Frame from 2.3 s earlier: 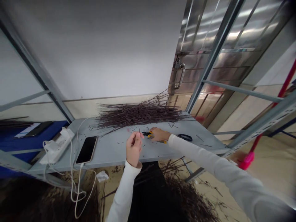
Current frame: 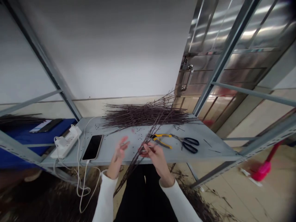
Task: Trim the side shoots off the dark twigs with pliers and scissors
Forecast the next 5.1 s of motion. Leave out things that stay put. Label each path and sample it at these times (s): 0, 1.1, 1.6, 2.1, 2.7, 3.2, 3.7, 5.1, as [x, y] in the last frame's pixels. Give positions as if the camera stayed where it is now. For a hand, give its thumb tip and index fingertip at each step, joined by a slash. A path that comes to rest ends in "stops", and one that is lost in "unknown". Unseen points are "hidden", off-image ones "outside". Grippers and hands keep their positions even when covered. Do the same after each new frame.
black-handled scissors: [186, 142] [186, 142] [186, 142] [186, 142] [186, 142] [186, 142] hidden [171, 143]
bunch of branching dark twigs: [142, 150] [142, 148] [144, 154] [146, 155] [148, 149] [151, 150] [156, 152] [161, 161]
left hand: [120, 149]/[126, 138] [136, 157]/[136, 156] [133, 169]/[134, 168] unknown
right hand: [144, 144]/[143, 147] [160, 147]/[156, 148] [149, 144]/[146, 146] [153, 148]/[147, 151] [146, 144]/[145, 146] [155, 141]/[154, 142] unknown

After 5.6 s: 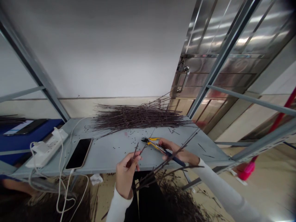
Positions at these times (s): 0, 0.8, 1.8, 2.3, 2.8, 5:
black-handled scissors: [168, 154] [167, 153] [174, 160] [178, 162] [177, 160] [174, 163]
bunch of branching dark twigs: [155, 171] [150, 168] [156, 174] [159, 179] [159, 179] [155, 178]
left hand: [139, 155]/[140, 153] [140, 158]/[142, 157] [143, 161]/[145, 160] [145, 164]/[148, 165] [143, 165]/[145, 164] [144, 166]/[146, 171]
right hand: [161, 159]/[161, 148] [158, 157]/[161, 150] [164, 161]/[173, 156] [166, 163]/[175, 158] [166, 165]/[170, 155] [162, 161]/[172, 159]

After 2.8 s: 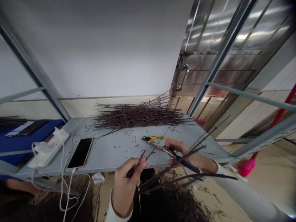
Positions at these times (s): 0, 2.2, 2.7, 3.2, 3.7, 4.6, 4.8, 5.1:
yellow-handled pliers: [154, 141] [154, 141] [154, 141] [154, 141] [154, 141] [159, 143] [159, 145] [160, 149]
black-handled scissors: [177, 157] [174, 161] [175, 161] [184, 154] [180, 146] stops
bunch of branching dark twigs: [160, 176] [156, 176] [157, 179] [156, 178] [158, 173] [152, 173] [155, 176] [156, 178]
left hand: [144, 162]/[146, 162] [145, 163]/[147, 169] [147, 162]/[148, 168] [136, 157]/[138, 151] [143, 163]/[145, 154] [136, 160]/[138, 154] [137, 160]/[139, 153] [139, 159]/[142, 154]
right hand: [167, 162]/[170, 152] [163, 159]/[172, 156] [163, 158]/[174, 156] [176, 155]/[177, 150] [174, 142]/[173, 138] [164, 153]/[159, 145] unknown

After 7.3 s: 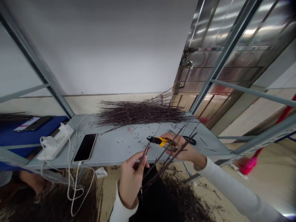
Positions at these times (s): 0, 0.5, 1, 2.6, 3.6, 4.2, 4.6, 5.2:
yellow-handled pliers: [162, 142] [157, 147] [161, 154] [201, 153] [156, 139] [160, 143] stops
bunch of branching dark twigs: [156, 168] [157, 173] [158, 180] [155, 168] [152, 149] [156, 150] [154, 147] [149, 147]
left hand: [148, 155]/[149, 154] [142, 152]/[144, 150] [145, 154]/[148, 154] [137, 154]/[140, 150] [150, 145]/[145, 136] [152, 146]/[151, 139] [157, 148]/[153, 142] [149, 144]/[147, 140]
right hand: [165, 150]/[159, 140] [157, 158]/[155, 151] [165, 168]/[158, 161] [185, 148]/[188, 148] [160, 143]/[157, 139] [174, 148]/[171, 146] [161, 143]/[160, 139] [156, 136]/[149, 135]

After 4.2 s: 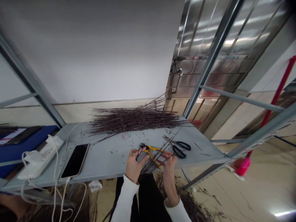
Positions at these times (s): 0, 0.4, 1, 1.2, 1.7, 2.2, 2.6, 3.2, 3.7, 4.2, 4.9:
black-handled scissors: [177, 147] [177, 147] [177, 147] [177, 147] [177, 147] [179, 146] [164, 145] [163, 151] [167, 154] [169, 157] [166, 155]
bunch of branching dark twigs: [151, 160] [148, 157] [143, 158] [144, 157] [142, 152] [147, 159] [146, 160] [143, 159] [147, 158] [146, 158] [146, 156]
left hand: [147, 155]/[145, 148] [151, 158]/[147, 152] [143, 154]/[141, 150] [141, 152]/[141, 152] [142, 146]/[141, 146] [146, 146]/[144, 143] [144, 147]/[144, 146] [143, 145]/[143, 143] [147, 146]/[147, 145] [146, 148]/[146, 147] [146, 148]/[145, 150]
right hand: [168, 157]/[165, 154] [155, 153]/[154, 148] [150, 145]/[143, 144] [152, 144]/[144, 144] [181, 147]/[176, 144] [180, 148]/[180, 144] [162, 146]/[166, 140] [157, 150]/[157, 144] [158, 153]/[161, 147] [159, 152]/[167, 150] [158, 148]/[165, 145]

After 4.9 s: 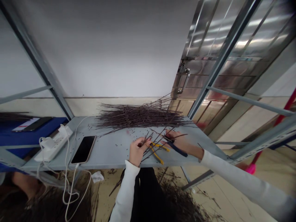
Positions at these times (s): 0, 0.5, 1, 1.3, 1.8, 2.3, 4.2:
yellow-handled pliers: [156, 149] [156, 149] [156, 149] [156, 149] hidden hidden [162, 134]
black-handled scissors: [171, 144] [169, 146] [173, 145] [183, 143] [183, 140] stops
left hand: [151, 141]/[149, 143] [152, 144]/[151, 146] [145, 138]/[146, 138] [148, 138]/[148, 141] [149, 139]/[149, 142] [148, 139]/[148, 142] [149, 141]/[148, 146]
right hand: [162, 143]/[169, 140] [159, 145]/[165, 141] [167, 147]/[171, 143] [180, 144]/[183, 141] unknown

